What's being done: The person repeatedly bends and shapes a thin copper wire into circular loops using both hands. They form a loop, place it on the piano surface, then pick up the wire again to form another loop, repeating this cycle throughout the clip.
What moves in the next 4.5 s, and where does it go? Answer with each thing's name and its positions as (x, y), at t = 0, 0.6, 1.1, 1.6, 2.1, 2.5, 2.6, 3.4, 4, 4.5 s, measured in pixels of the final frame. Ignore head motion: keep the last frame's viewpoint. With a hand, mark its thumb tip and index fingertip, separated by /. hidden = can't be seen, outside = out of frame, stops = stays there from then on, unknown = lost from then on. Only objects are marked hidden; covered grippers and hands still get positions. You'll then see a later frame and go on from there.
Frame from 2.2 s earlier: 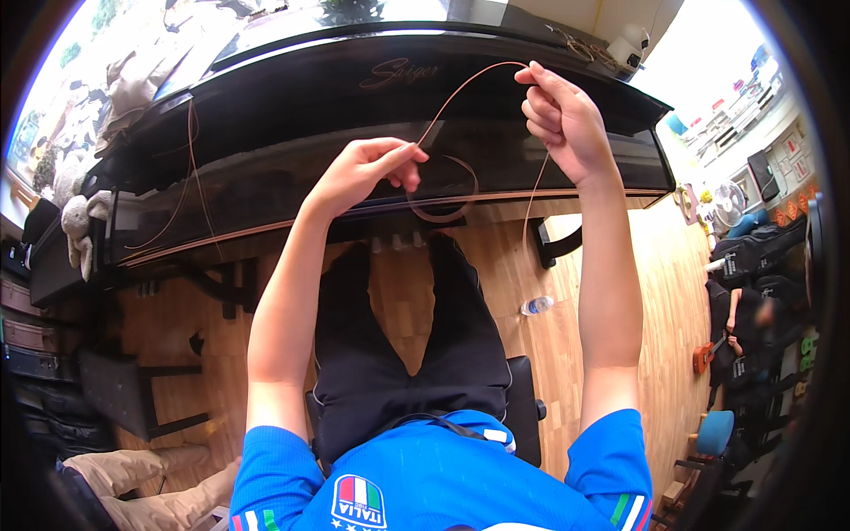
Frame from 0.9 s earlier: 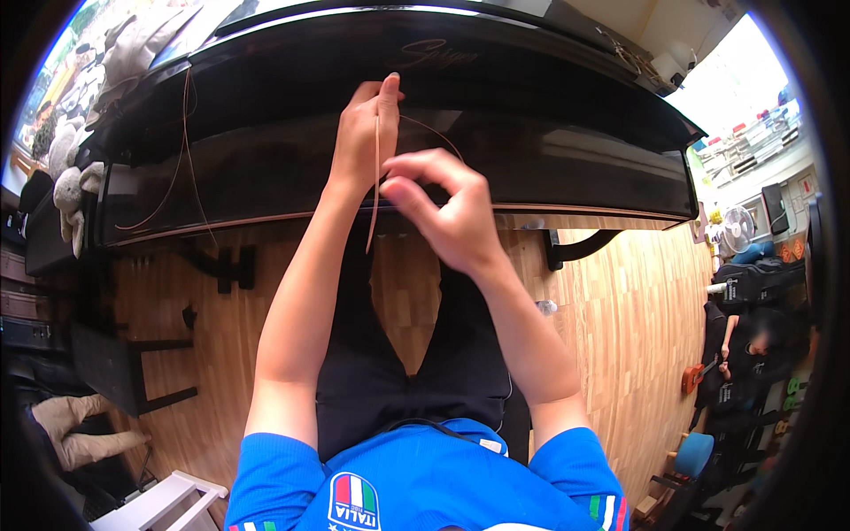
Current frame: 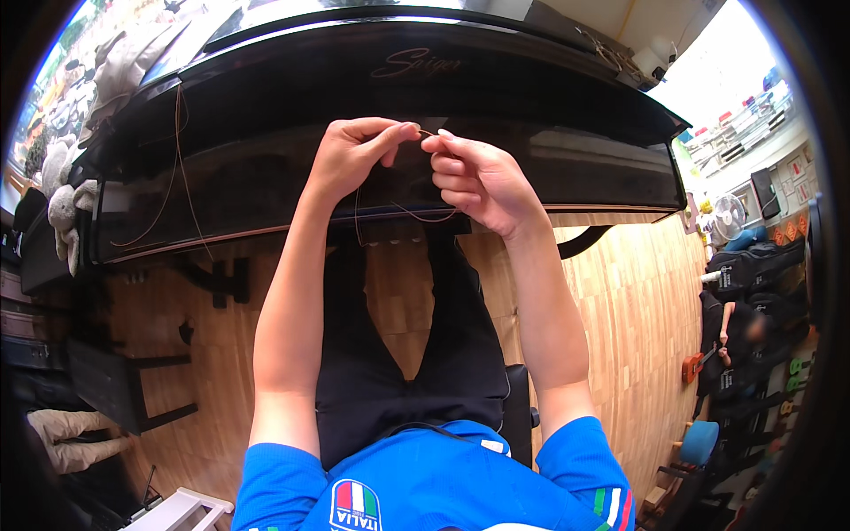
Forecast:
thin copper wire: (425, 131) (435, 119) (436, 89) (455, 135) (447, 54) (439, 157) (445, 161) (442, 119) (405, 159) (403, 130)
left hand: (406, 128)/(411, 129) (410, 124)/(415, 122) (422, 153)/(424, 146) (421, 132)/(427, 134) (423, 150)/(425, 146) (429, 154)/(429, 151) (430, 155)/(428, 152) (432, 164)/(424, 161) (399, 110)/(405, 135) (382, 101)/(394, 123)
right hand: (452, 134)/(430, 149) (563, 111)/(542, 98) (422, 118)/(414, 107) (501, 140)/(486, 162) (451, 78)/(446, 72) (449, 155)/(446, 171) (465, 161)/(458, 184) (434, 138)/(431, 140) (429, 115)/(412, 132) (422, 127)/(407, 132)

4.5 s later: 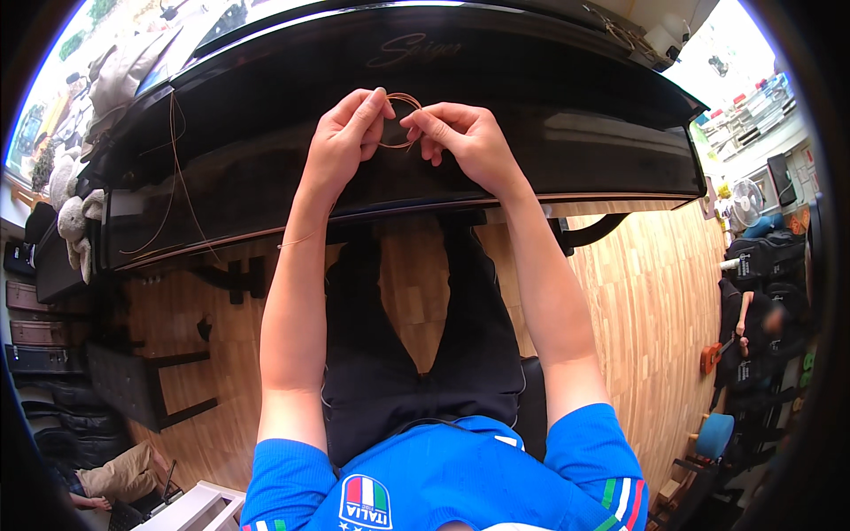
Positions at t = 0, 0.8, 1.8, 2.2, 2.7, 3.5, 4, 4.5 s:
left hand: (375, 92)/(391, 114) (365, 88)/(381, 104) (382, 95)/(391, 115) (378, 95)/(391, 112) (391, 101)/(399, 119) (380, 91)/(392, 106) stops
right hand: (420, 116)/(405, 123) (426, 129)/(413, 101) (421, 122)/(412, 110) (426, 114)/(416, 99) (423, 135)/(410, 122) (429, 121)/(423, 104) (423, 125)/(418, 109) (421, 121)/(413, 111)

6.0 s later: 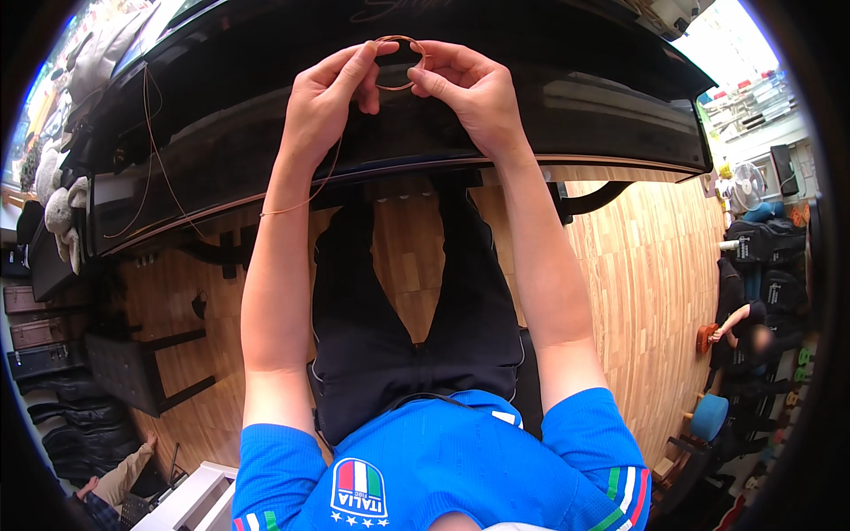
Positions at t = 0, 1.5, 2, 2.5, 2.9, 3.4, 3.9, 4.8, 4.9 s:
thin copper wire: (397, 64) (395, 69) (393, 61) (380, 59) (382, 59) (373, 56) (395, 68) stops
left hand: (368, 48)/(394, 49) (385, 69)/(388, 64) (379, 59)/(380, 57) (374, 51)/(372, 51) stops
right hand: (421, 70)/(414, 50) (410, 90)/(404, 61) (413, 80)/(410, 50) (336, 226)/(338, 187) (326, 191)/(316, 166) (526, 80)/(501, 57) (411, 69)/(420, 61) (488, 39)/(487, 34) (505, 40)/(505, 35)

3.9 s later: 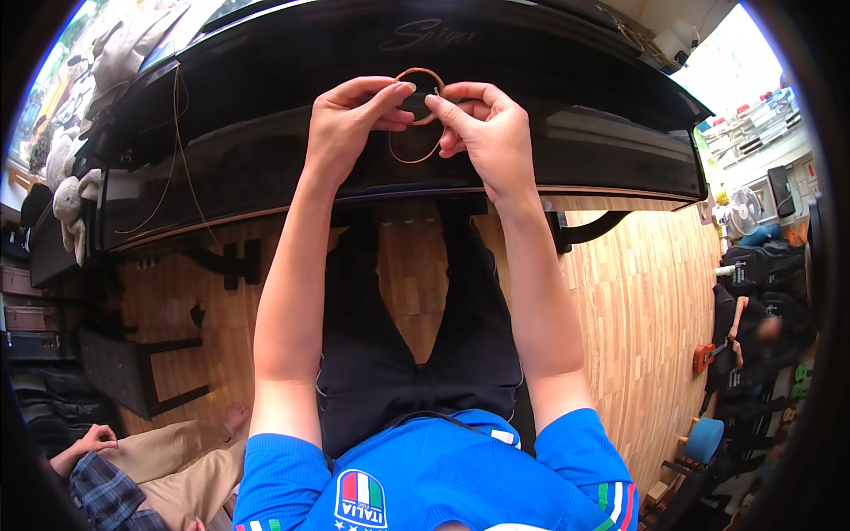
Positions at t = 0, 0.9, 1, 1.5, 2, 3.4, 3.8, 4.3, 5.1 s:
thin copper wire: (420, 97) (419, 98) (418, 92) (418, 106) (429, 113) (426, 127) (427, 125) (428, 121) (416, 120)
left hand: (400, 85)/(403, 81) (399, 82)/(401, 82) (399, 81)/(402, 81) (413, 91)/(410, 92) (418, 99)/(417, 97) (424, 105)/(421, 106) (424, 104)/(421, 104) (421, 102)/(421, 101) (421, 101)/(417, 98)
right hand: (435, 99)/(442, 92) (504, 74)/(502, 69) (519, 77)/(519, 71) (441, 120)/(442, 94) (442, 114)/(438, 110) (445, 129)/(447, 107) (446, 119)/(436, 113) (496, 88)/(491, 75) (443, 106)/(464, 72)

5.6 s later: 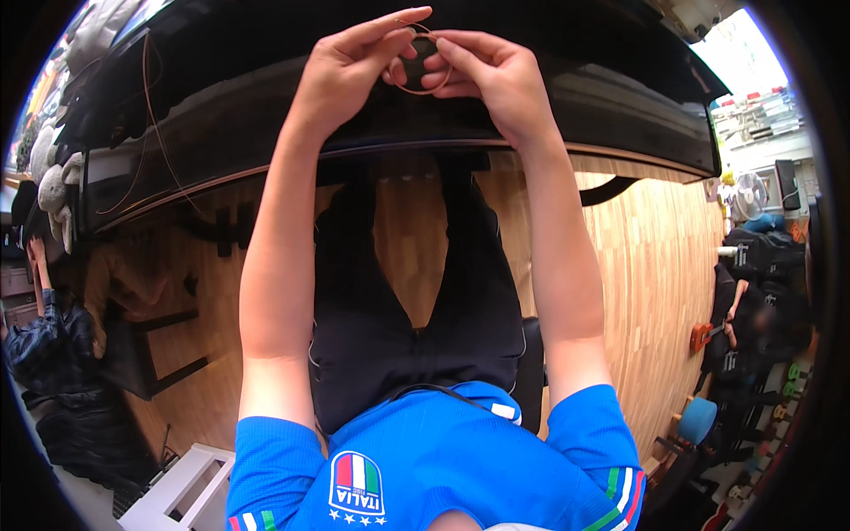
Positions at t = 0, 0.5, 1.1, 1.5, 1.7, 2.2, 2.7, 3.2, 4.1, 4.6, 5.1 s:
thin copper wire: (422, 62) (421, 63) (421, 42) outside outside outside stops
thin copper wire: (145, 119) (145, 119) (145, 119) (145, 119) (145, 119) (145, 119) (145, 119) (145, 119) (203, 17) (150, 134) (300, 211)
left hand: (405, 37)/(421, 13) (415, 52)/(413, 13) (397, 30)/(397, 21) outside outside outside outside outside outside outside outside
right hand: (447, 43)/(433, 38) (455, 43)/(439, 37) (454, 25)/(442, 24) (471, 25)/(457, 26) (463, 26)/(448, 29) (470, 29)/(456, 33) (472, 31)/(459, 33) (318, 11)/(319, 16) (152, 6)/(162, 2) (143, 144)/(161, 137) (403, 299)/(410, 302)

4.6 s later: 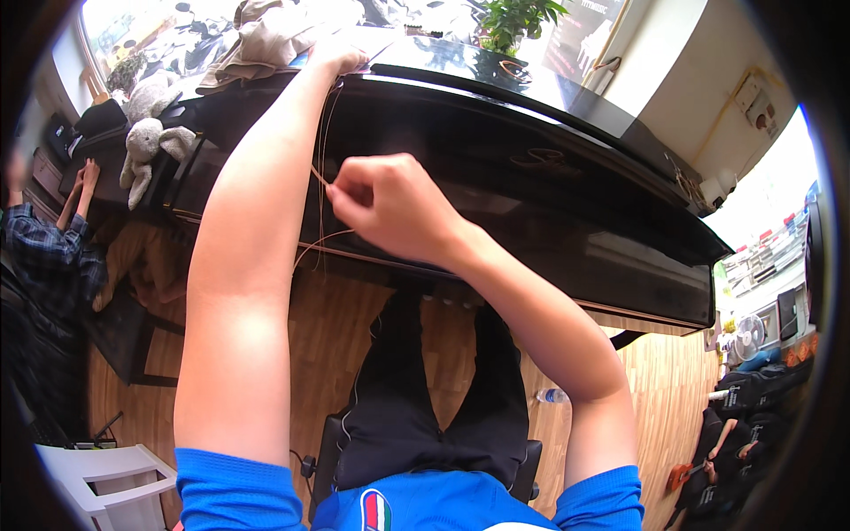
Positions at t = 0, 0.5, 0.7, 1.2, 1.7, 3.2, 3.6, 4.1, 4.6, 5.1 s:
thin copper wire: (323, 182) (425, 309) (447, 373) (510, 398) (559, 415) (522, 388) (522, 392) (521, 389) (523, 396) (526, 397)
left hand: (371, 58)/(360, 57) (370, 60)/(360, 56) (366, 59)/(356, 55) (356, 52)/(346, 48) (351, 66)/(348, 53) (404, 21)/(402, 21) (393, 13)/(386, 10) (373, 46)/(363, 44) (367, 57)/(369, 45) (344, 43)/(339, 36)
right hand: (339, 194)/(351, 198) (508, 381)/(508, 384) (558, 414)/(556, 416) (622, 428)/(618, 431) (618, 407)/(613, 410) (539, 387)/(532, 393) (539, 392)/(533, 397) (538, 393)/(531, 398) (538, 398)/(532, 404) (541, 401)/(534, 406)

